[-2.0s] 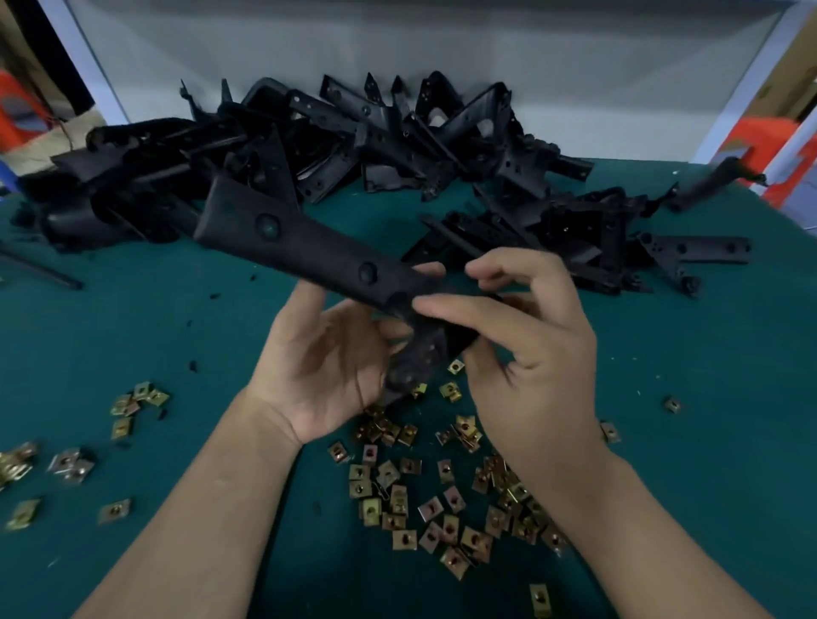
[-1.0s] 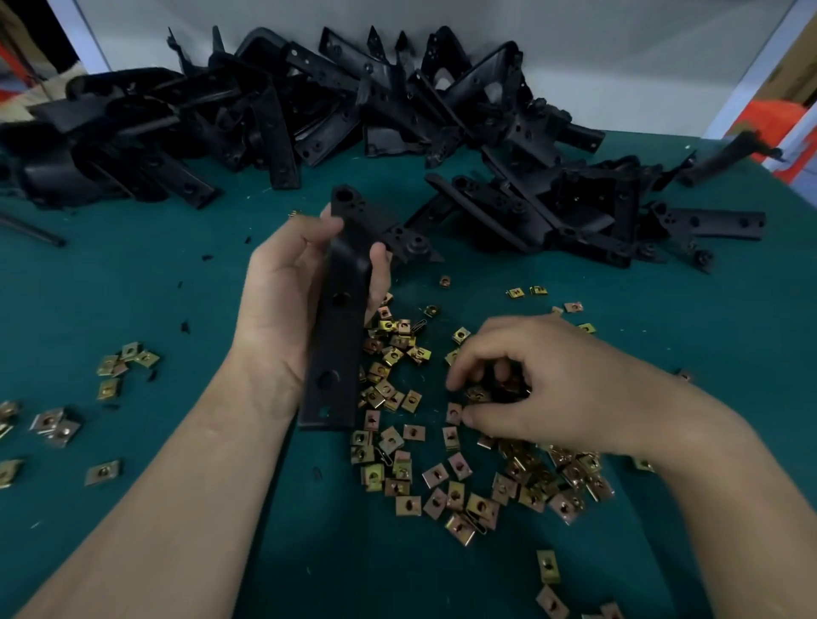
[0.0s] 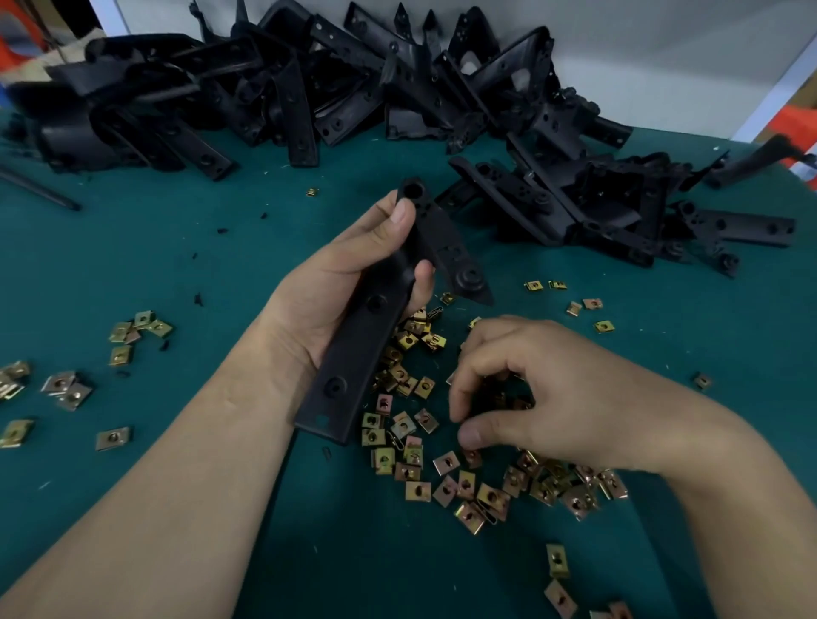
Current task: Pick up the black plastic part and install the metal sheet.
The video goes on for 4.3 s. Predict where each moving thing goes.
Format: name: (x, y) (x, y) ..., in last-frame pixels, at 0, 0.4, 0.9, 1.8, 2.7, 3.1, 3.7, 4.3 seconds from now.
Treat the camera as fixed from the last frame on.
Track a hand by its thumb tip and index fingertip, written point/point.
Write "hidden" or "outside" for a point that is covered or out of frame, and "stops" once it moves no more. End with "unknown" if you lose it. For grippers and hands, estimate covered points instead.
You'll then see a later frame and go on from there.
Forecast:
black plastic angled bracket: (386, 283) (388, 287) (387, 290) (405, 315) (413, 328) (409, 314) (413, 335) (361, 262)
small brass sheet-metal clip: (463, 426) (459, 389) (480, 327) (497, 266) (485, 270) (466, 249) (427, 212) (389, 178)
left hand: (415, 210)/(417, 208) (418, 212)/(420, 212) (419, 217)/(426, 216) (454, 268)/(459, 236) (463, 283)/(463, 246) (448, 265)/(445, 234) (467, 293)/(468, 258) (378, 195)/(388, 184)
right hand: (448, 443)/(446, 420) (461, 385)/(453, 395) (491, 345)/(463, 323) (518, 272)/(489, 260) (505, 268)/(484, 271) (512, 254)/(469, 233) (497, 288)/(467, 299) (478, 348)/(472, 353)

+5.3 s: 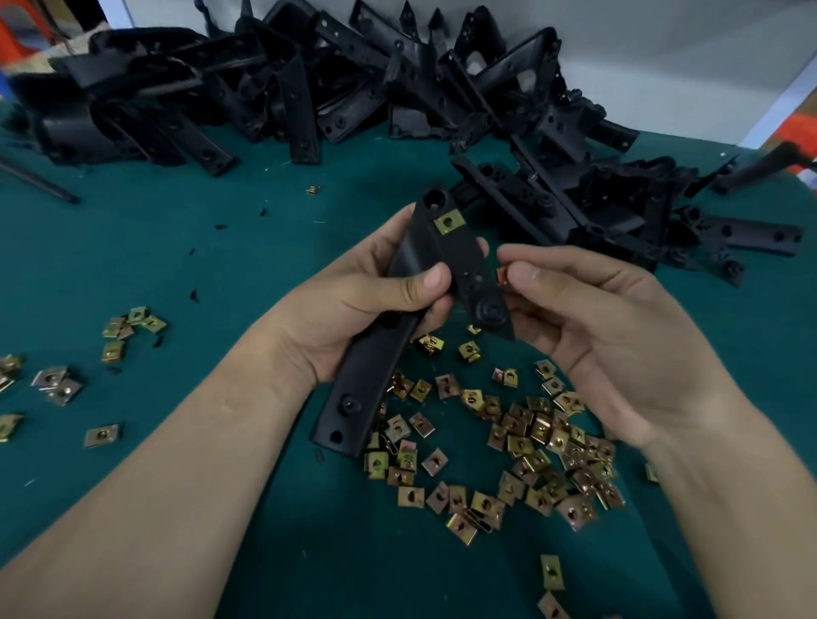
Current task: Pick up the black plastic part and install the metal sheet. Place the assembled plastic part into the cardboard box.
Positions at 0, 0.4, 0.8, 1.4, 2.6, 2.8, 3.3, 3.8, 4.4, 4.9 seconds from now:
black plastic angled bracket: (401, 294) (404, 308) (401, 307) (398, 285) (551, 211) outside hidden hidden hidden hidden
small brass sheet-metal clip: (448, 222) (459, 237) (453, 231) (443, 211) (636, 86) outside hidden hidden hidden hidden
small copper-tinted sheet-metal clip: (503, 274) (495, 277) (495, 279) (481, 254) (678, 164) outside hidden hidden hidden hidden
left hand: (455, 286)/(459, 228) (460, 295)/(465, 237) (458, 295)/(462, 232) (447, 268)/(452, 218) (543, 249)/(543, 190) (778, 364)/(790, 290) unknown
right hand: (527, 283)/(499, 262) (512, 282)/(498, 268) (520, 283)/(505, 270) (470, 287)/(486, 253) (667, 180)/(714, 142) outside unknown

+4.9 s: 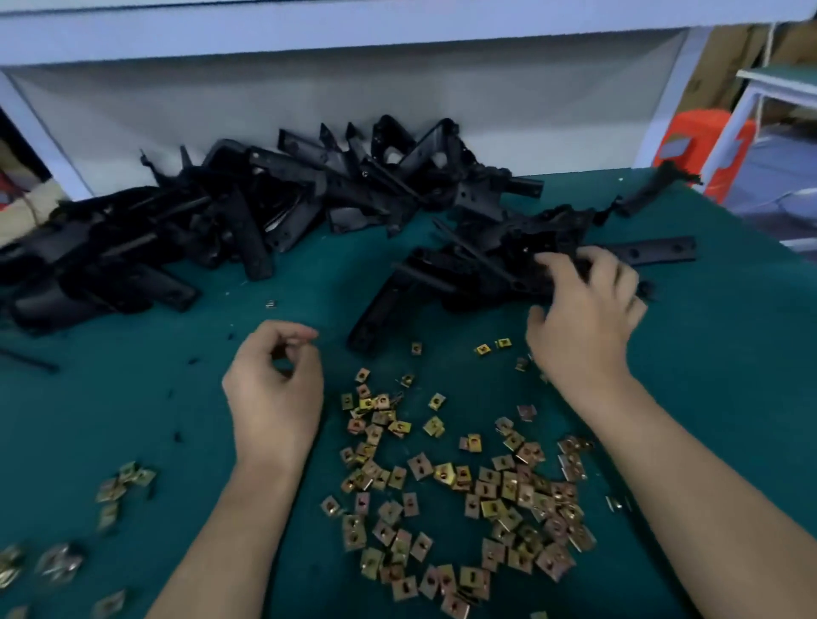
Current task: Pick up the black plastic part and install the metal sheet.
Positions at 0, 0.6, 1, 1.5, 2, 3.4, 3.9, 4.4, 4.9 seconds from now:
black plastic angled bracket: (555, 262) (499, 278) (393, 364) (287, 347) (290, 359) (319, 378) (319, 380) (323, 381) (329, 384)
small copper-tinted sheet-metal clip: hidden hidden hidden hidden (418, 529) (403, 376) (405, 371) (403, 371) (395, 379)
left hand: (301, 345)/(319, 339) (326, 342)/(338, 332) (376, 351)/(370, 335) (306, 327)/(300, 317) (322, 328)/(309, 333) (367, 365)/(334, 381) (370, 371)/(335, 381) (371, 370)/(338, 380) (381, 379)/(337, 385)
right hand: (539, 312)/(542, 264) (498, 291)/(484, 275) (448, 352)/(409, 339) (383, 453)/(383, 435) (408, 536)/(392, 527) (415, 387)/(405, 371) (419, 375)/(409, 357) (420, 378)/(409, 361) (400, 384)/(404, 353)

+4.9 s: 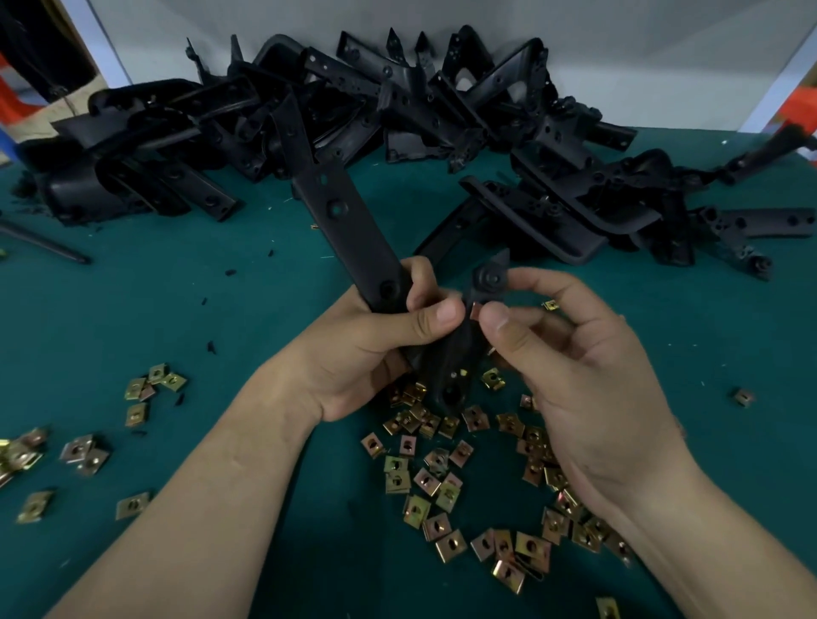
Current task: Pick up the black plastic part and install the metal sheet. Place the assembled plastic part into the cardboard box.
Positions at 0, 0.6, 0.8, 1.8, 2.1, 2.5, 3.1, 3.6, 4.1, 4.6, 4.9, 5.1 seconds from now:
black plastic angled bracket: (397, 306) (369, 277) (370, 277) (382, 289) (386, 292) (392, 296) (405, 297) (578, 304) hidden hidden hidden hidden
small copper-tinted sheet-metal clip: (477, 311) (444, 261) (446, 262) (461, 262) (465, 270) (474, 278) (489, 280) (803, 249) hidden hidden hidden hidden
small brass sheet-metal clip: (485, 545) (485, 545) (490, 552) (475, 322) (471, 335) (470, 340) (488, 335) (802, 355) hidden hidden hidden hidden
left hand: (459, 310)/(404, 311) (419, 259)/(389, 269) (419, 261)/(390, 268) (437, 299)/(390, 275) (438, 306)/(391, 277) (451, 312)/(398, 287) (471, 318)/(411, 294) (690, 317)/(637, 256) unknown
right hand: (488, 316)/(488, 284) (469, 575)/(447, 509) (468, 581)/(455, 531) (496, 333)/(476, 322) (490, 348)/(472, 333) (479, 360)/(484, 311) (466, 347)/(486, 292) (715, 352)/(779, 248) unknown

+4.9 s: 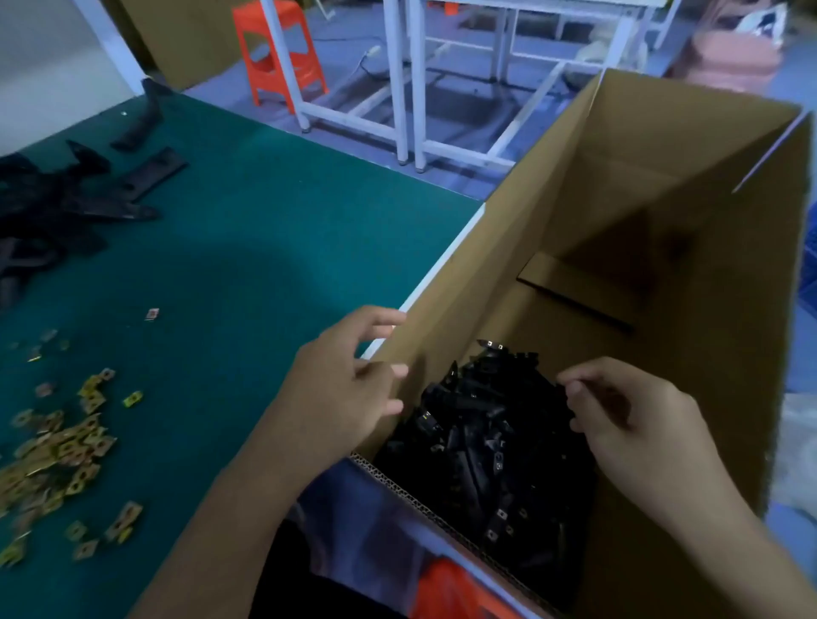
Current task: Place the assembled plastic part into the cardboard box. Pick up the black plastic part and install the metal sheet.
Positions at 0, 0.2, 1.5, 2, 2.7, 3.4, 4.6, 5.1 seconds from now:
left hand: (379, 362)/(416, 324) (159, 350)/(193, 307) outside outside outside outside outside outside
right hand: (569, 387)/(552, 380) (474, 351)/(459, 344) outside outside outside outside outside (55, 354)/(48, 357)

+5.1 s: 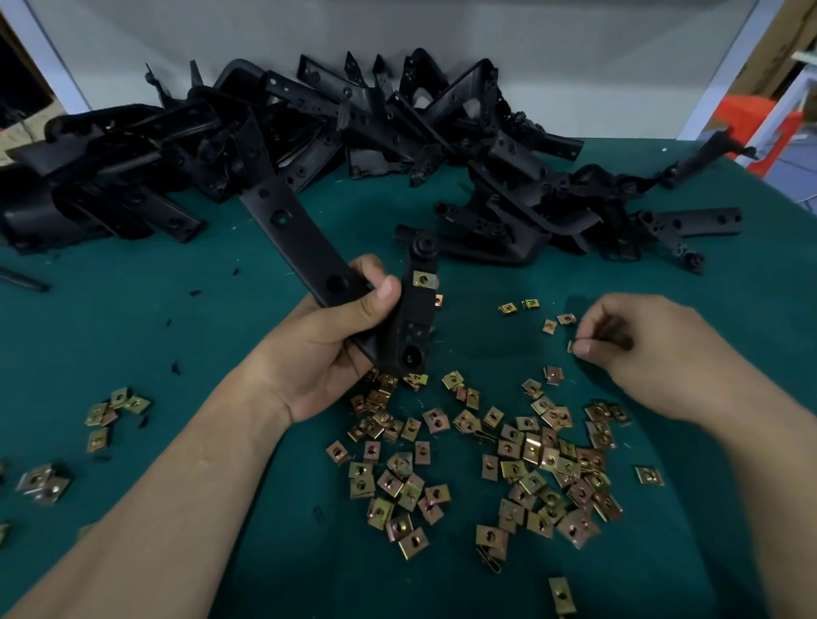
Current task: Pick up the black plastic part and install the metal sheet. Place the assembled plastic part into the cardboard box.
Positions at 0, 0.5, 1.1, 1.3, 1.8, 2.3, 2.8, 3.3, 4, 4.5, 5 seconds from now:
black plastic angled bracket: (349, 300) (349, 297) (358, 306) (368, 311) (355, 300) (360, 306) (374, 320) (386, 312) outside hidden hidden
small brass sheet-metal clip: (425, 279) (421, 270) (432, 282) (446, 295) (429, 267) (436, 281) (454, 310) (469, 313) outside hidden hidden
small brass sheet-metal clip: (572, 346) (442, 327) (440, 339) (440, 350) (435, 320) (435, 335) (440, 362) (457, 371) outside hidden hidden
left hand: (393, 286)/(379, 290) (404, 300)/(374, 291) (413, 313)/(384, 304) (431, 329)/(394, 318) (409, 300)/(373, 303) (416, 306)/(384, 307) (432, 341)/(397, 330) (442, 334)/(440, 292) outside outside outside
right hand: (570, 343)/(576, 347) (464, 345)/(449, 315) (456, 343)/(448, 312) (447, 352)/(433, 321) (466, 335)/(454, 299) (449, 337)/(445, 302) (444, 372)/(438, 321) (477, 320)/(452, 324) outside unknown

